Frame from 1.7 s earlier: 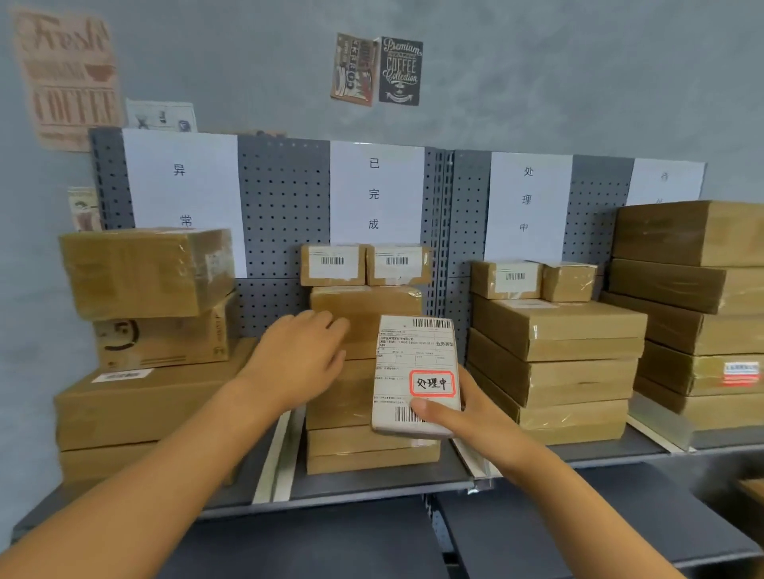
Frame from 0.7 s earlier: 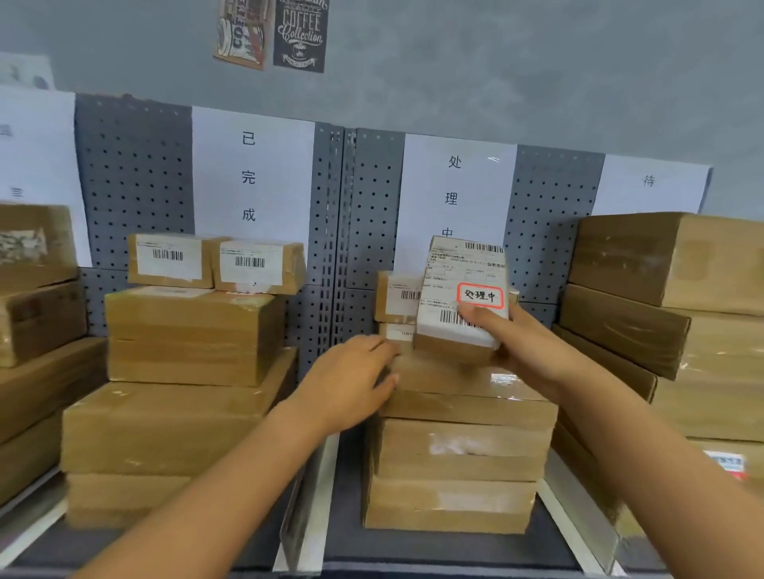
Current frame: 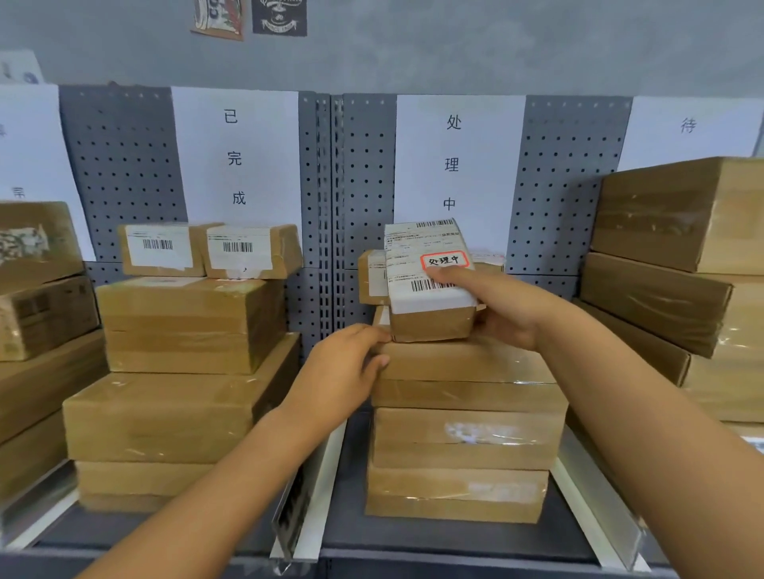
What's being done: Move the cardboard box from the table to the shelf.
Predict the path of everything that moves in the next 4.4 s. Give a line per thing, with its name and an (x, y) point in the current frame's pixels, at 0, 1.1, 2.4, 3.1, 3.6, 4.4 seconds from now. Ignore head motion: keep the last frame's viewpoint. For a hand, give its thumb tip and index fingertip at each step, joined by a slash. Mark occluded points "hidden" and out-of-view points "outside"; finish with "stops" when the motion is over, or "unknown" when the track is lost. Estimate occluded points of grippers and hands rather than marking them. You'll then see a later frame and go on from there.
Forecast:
small cardboard box with 处理中 label: (430, 281) (440, 292) (455, 299) hidden hidden hidden
left hand: (385, 353)/(391, 330) (391, 354)/(394, 330) (140, 478)/(132, 456) unknown
right hand: (425, 273)/(421, 272) (434, 264)/(443, 278) (254, 450)/(246, 425) outside unknown

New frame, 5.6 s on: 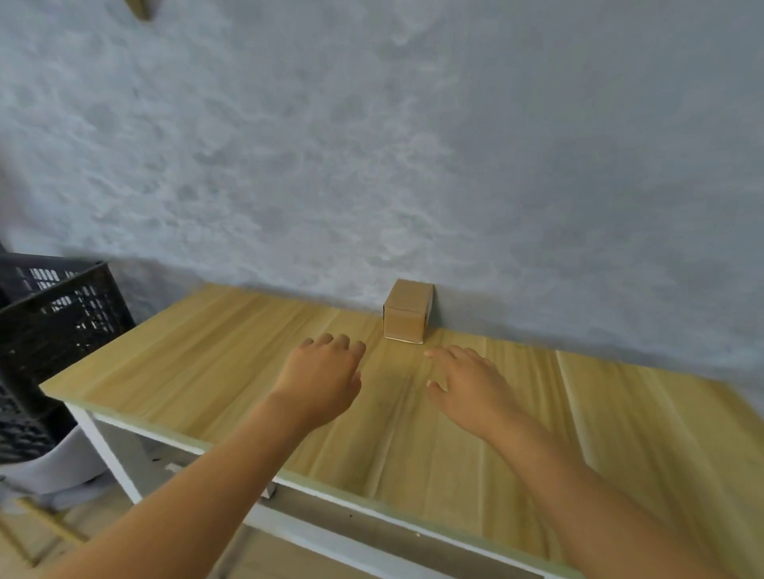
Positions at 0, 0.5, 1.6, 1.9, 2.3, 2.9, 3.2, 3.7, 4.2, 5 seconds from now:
small cardboard box with 已完成 label: (408, 310) (408, 310) (395, 291) (380, 266) (377, 262) (368, 265) (376, 269) (391, 272) (420, 260) (476, 292)
left hand: (363, 364)/(361, 345) (364, 318)/(364, 309) (371, 283)/(367, 278) (393, 252)/(356, 243) (372, 248)/(370, 249) (371, 260)/(360, 267) (365, 266)/(370, 270) (380, 252)/(386, 250) (378, 272)/(379, 264) (437, 282)/(448, 269)
right hand: (429, 378)/(427, 352) (418, 313)/(432, 309) (394, 290)/(418, 281) (374, 281)/(401, 243) (384, 267)/(392, 269) (363, 287)/(397, 253) (377, 280)/(395, 274) (384, 290)/(400, 272) (414, 270)/(436, 257) (453, 311)/(524, 283)

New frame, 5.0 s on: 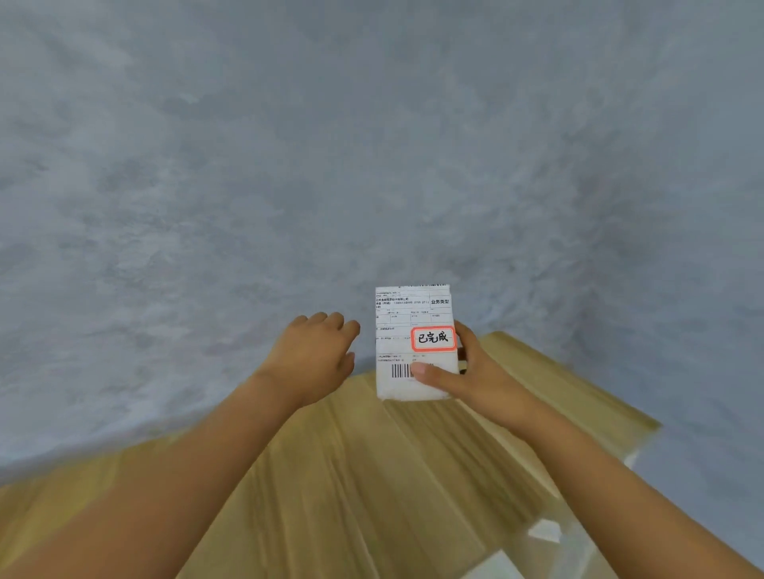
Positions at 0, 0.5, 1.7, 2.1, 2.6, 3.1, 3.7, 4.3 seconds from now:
small cardboard box with 已完成 label: (417, 343) outside hidden hidden hidden hidden hidden hidden
left hand: (354, 346)/(353, 329) (732, 432)/(722, 389) unknown
right hand: (410, 369)/(435, 318) outside unknown

